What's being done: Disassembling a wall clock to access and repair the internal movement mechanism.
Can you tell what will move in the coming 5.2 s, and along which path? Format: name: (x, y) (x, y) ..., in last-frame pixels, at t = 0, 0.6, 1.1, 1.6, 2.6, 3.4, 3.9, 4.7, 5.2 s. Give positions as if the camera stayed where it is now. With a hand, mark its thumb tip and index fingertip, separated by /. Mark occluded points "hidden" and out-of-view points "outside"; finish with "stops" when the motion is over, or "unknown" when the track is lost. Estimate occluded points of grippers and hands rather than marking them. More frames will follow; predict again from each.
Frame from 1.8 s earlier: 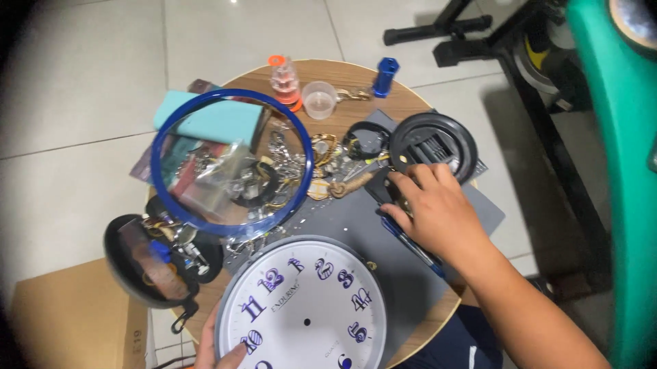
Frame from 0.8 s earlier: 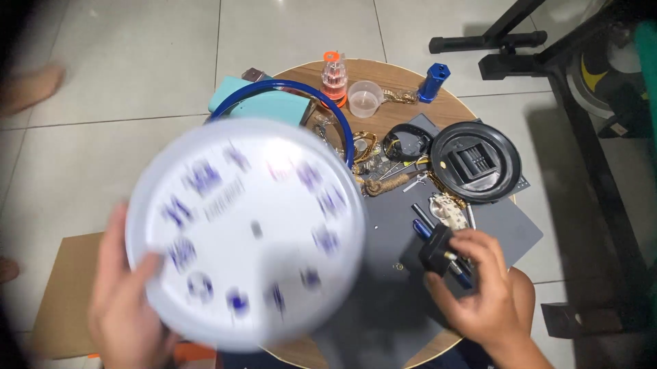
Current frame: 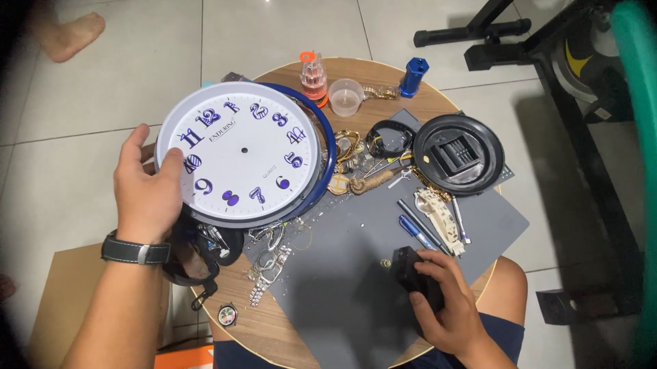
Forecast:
black square clock movement: (412, 271) (382, 294) (330, 300) (321, 339) (377, 231) (356, 204) (358, 204) (349, 212) (349, 207)
dark grey precision screwdriver: (423, 227) (423, 227) (423, 227) (423, 227) (417, 252) (402, 236) (414, 224) (446, 159) (446, 210)
left hand: (174, 151)/(144, 128) (324, 332)/(324, 288) (329, 305)/(321, 266) (320, 350)/(314, 300) (369, 239)/(375, 203) (350, 209)/(356, 188) (352, 210)/(360, 193) (343, 199)/(348, 195) (335, 197)/(345, 182)
right hand: (416, 293)/(417, 267) (387, 326)/(398, 288) (375, 320)/(380, 295) (385, 294)/(386, 264) (441, 238)/(430, 224) (416, 261)/(407, 246) (440, 257)/(422, 223) (423, 170)/(423, 160) (435, 225)/(417, 220)

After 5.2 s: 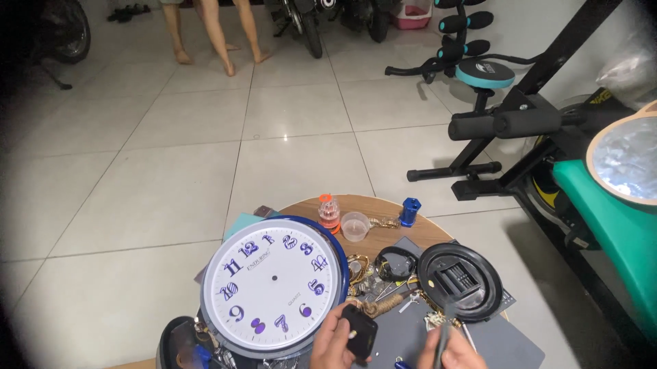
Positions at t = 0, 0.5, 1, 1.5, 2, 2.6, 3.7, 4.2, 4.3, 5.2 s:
black square clock movement: (358, 331) (356, 356) (360, 327) (361, 329) (356, 332) (358, 330) (369, 346) outside outside hidden
dark grey precision screwdriver: (443, 336) (420, 342) (444, 295) (454, 311) (448, 309) (448, 322) (497, 310) outside outside outside
small silver screwdriver bit: (388, 303) (391, 307) (395, 310) (399, 314) (392, 315) (391, 317) hidden hidden outside outside
left hand: (345, 320)/(354, 304) (353, 330)/(364, 329) (352, 321)/(354, 297) (345, 319)/(354, 300) (346, 320)/(356, 304) (362, 339)/(349, 298) (368, 334)/(371, 328) outside outside outside
right hand: (443, 353)/(425, 346) (418, 349)/(411, 358) (444, 300)/(433, 292) (421, 316)/(419, 306) (413, 314)/(413, 306) (411, 323)/(417, 318) (462, 298)/(461, 298) (475, 368)/outside outside outside

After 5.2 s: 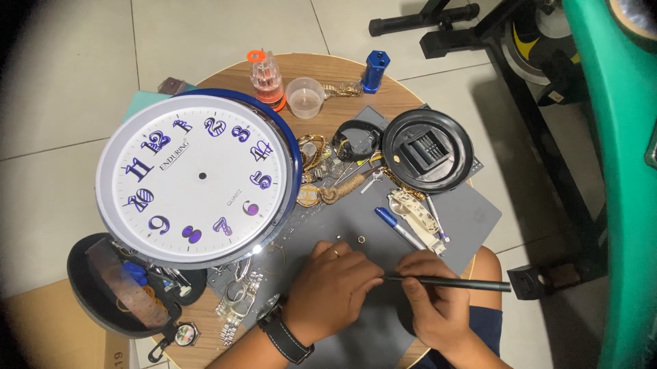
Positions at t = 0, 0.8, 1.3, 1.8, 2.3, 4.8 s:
black square clock movement: hidden hidden (345, 299) (357, 292) (349, 291) (350, 280)
dark grey precision screwdriver: (452, 283) (409, 287) (430, 288) (456, 267) (453, 214) hidden
round black plastic cover: (427, 151) (427, 151) (427, 151) (427, 151) (428, 148) (507, 229)
small silver screwdriver bit: (384, 278) (398, 259) (406, 248) hidden hidden hidden
left hand: (378, 277)/(373, 286) (375, 276)/(378, 259) (268, 367)/(284, 352) (366, 335)/(368, 303) (352, 319)/(359, 290) unknown
right hand: (410, 278)/(404, 274) (406, 273)/(417, 274) (412, 271)/(433, 286) (442, 248)/(462, 259) (460, 203)/(454, 205) (356, 360)/(348, 342)

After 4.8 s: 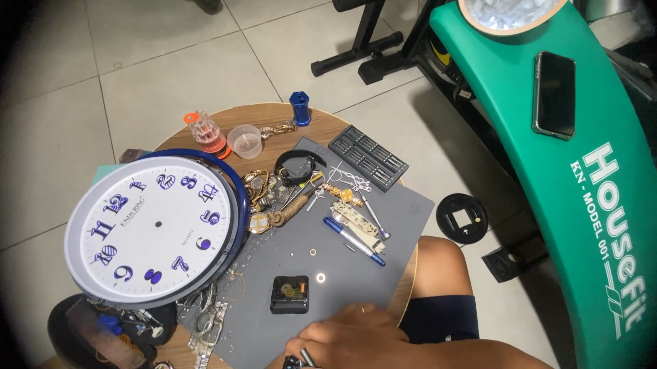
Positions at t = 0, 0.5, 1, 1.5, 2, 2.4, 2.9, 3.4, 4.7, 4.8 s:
black square clock movement: (291, 294) (291, 294) (296, 304) (298, 305) (294, 305) (300, 310) (296, 302) (290, 308) (300, 301) (301, 300)
dark grey precision screwdriver: hidden hidden (362, 290) (361, 283) (401, 229) (373, 242) (358, 289) (374, 284) (403, 173) (402, 176)
white wristwatch: (357, 224) (357, 224) (338, 234) (331, 240) (379, 185) (348, 192) (349, 200) stops
blue and white marker pen: (354, 241) (354, 241) (354, 241) (342, 247) stops
right hand: (300, 366)/(303, 355) (286, 354)/(276, 351) (347, 273)/(360, 271) (348, 262)/(347, 253) (383, 212)/(403, 220) (359, 219)/(370, 217) (334, 275)/(338, 265) (354, 260)/(347, 252) (392, 156)/(402, 159) (392, 158)/(402, 162)

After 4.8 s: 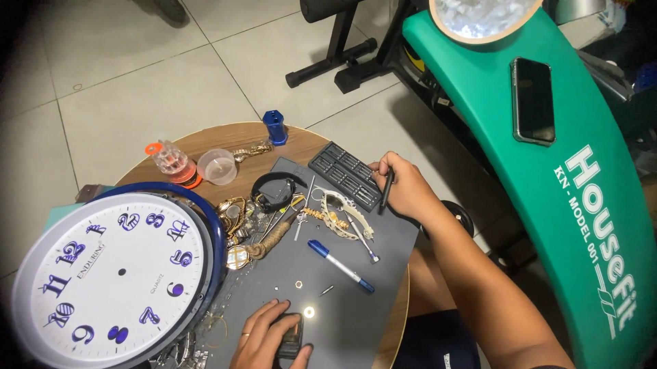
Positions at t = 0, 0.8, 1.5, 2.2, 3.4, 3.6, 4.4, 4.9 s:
dark grey precision screwdriver: (386, 191) (383, 212) (406, 213) (328, 173) (317, 168) (316, 170) (321, 168) (335, 161)
dark screwdriver bit tray: (347, 175) (349, 180) (342, 193) stops
left hand: (308, 348)/(301, 318) (309, 346)/(300, 317) (308, 341)/(298, 312) (306, 349)/(299, 313) (299, 345)/(283, 302) stops
right hand: (375, 172)/(386, 176) (363, 217)/(382, 204) (392, 191)/(400, 193) (337, 173)/(325, 166) (330, 171)/(312, 165) (329, 169)/(313, 165) (330, 170)/(320, 167) (321, 154)/(335, 156)

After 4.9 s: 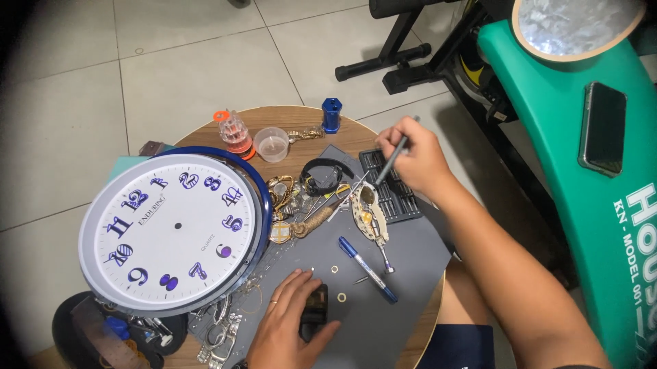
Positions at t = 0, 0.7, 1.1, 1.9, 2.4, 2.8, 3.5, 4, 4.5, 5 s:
black square clock movement: (313, 307) (309, 305) (309, 305) (309, 305) (309, 305) (309, 305) (316, 307) (314, 280) (279, 265) (277, 268)
dark grey precision screwdriver: (395, 152) (327, 274) (375, 249) (366, 243) (364, 233) (368, 232) (383, 210) (387, 215) (361, 301) (345, 302)
small silver screwdriver bit: (376, 145) (299, 230) (307, 240) (314, 250) (315, 249) (311, 248) (332, 221) (331, 213) (296, 264) (287, 264)
left hand: (336, 323)/(321, 280) (302, 242)/(300, 232) (302, 246)/(306, 238) (311, 252)/(317, 248) (314, 255)/(316, 248) (314, 253)/(311, 237) (307, 267)/(306, 267) (329, 290)/(322, 257) (301, 263)/(302, 229) (298, 260)/(300, 230)
right hand: (381, 143)/(397, 146) (308, 241)/(328, 247) (349, 235)/(345, 238) (330, 231)/(334, 250) (333, 222)/(336, 247) (342, 216)/(337, 240) (366, 212)/(359, 212) (369, 214)/(355, 209) (328, 294)/(336, 278) (317, 296)/(310, 281)

